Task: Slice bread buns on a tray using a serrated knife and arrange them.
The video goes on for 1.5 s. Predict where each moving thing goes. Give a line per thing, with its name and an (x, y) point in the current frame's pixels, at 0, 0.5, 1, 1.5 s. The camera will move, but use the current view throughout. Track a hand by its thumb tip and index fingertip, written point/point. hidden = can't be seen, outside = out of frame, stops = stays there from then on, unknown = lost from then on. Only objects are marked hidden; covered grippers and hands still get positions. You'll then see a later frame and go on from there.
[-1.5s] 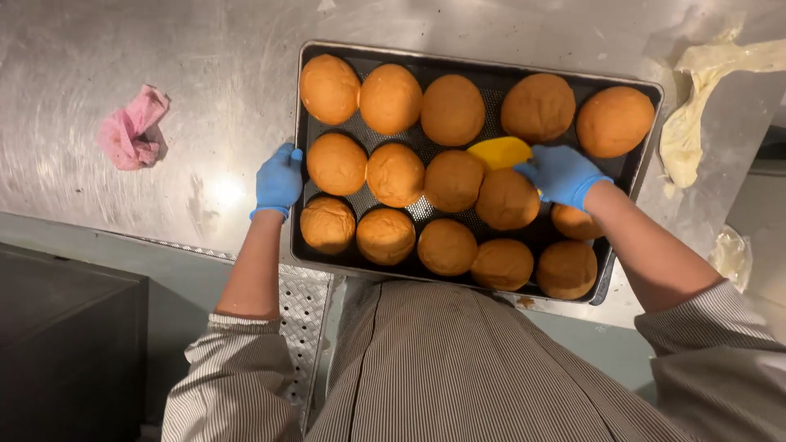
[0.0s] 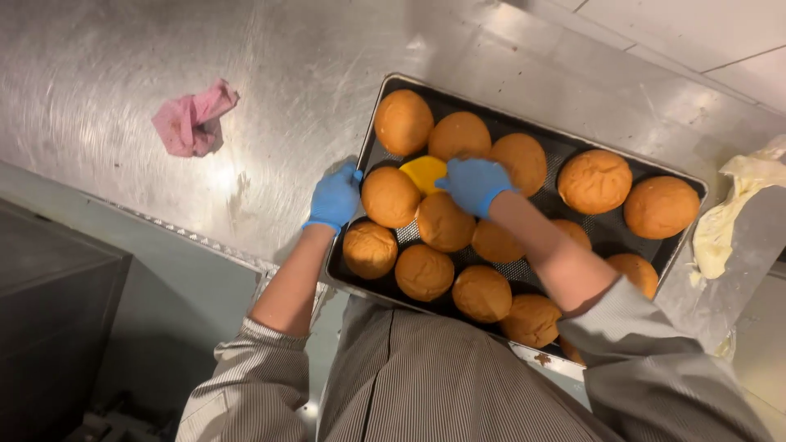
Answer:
yellow plastic scraper: (425, 173) (459, 103) (439, 98) (494, 102)
left hand: (357, 174)/(356, 162) (358, 185)/(355, 169) (358, 186)/(351, 188) (360, 182)/(352, 187)
right hand: (438, 184)/(455, 174) (476, 99)/(493, 91) (453, 91)/(468, 82) (504, 90)/(518, 81)

